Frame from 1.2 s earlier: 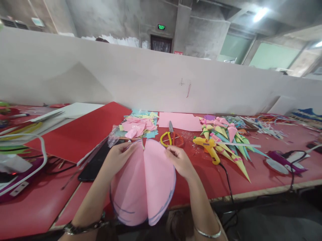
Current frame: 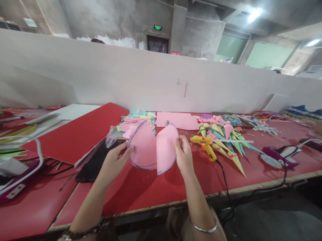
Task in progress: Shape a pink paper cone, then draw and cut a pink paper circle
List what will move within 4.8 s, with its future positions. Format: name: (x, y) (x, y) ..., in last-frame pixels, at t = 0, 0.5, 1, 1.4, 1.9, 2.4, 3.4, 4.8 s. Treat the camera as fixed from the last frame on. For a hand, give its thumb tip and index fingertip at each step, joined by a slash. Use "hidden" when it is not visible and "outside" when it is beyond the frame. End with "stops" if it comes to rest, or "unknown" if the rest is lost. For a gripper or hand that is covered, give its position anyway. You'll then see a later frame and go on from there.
pink paper semicircle with blue outline: (143, 146) (125, 144) (131, 152) (121, 150) (154, 170) stops
pink paper semicircle with blue outline: (167, 148) (155, 142) (161, 147) (178, 139) (169, 137) (154, 140) (148, 151) (149, 153)
left hand: (134, 147)/(134, 152) (115, 142)/(114, 153) (119, 142)/(118, 150) (104, 142)/(105, 150) (135, 148)/(128, 136) (145, 147)/(141, 158) (153, 159)/(150, 164) (153, 158)/(152, 168)
right hand: (176, 139)/(175, 142) (164, 147)/(161, 147) (176, 139)/(179, 150) (194, 136)/(193, 145) (184, 138)/(181, 141) (166, 149)/(163, 137) (155, 151)/(154, 147) (152, 160)/(153, 151)

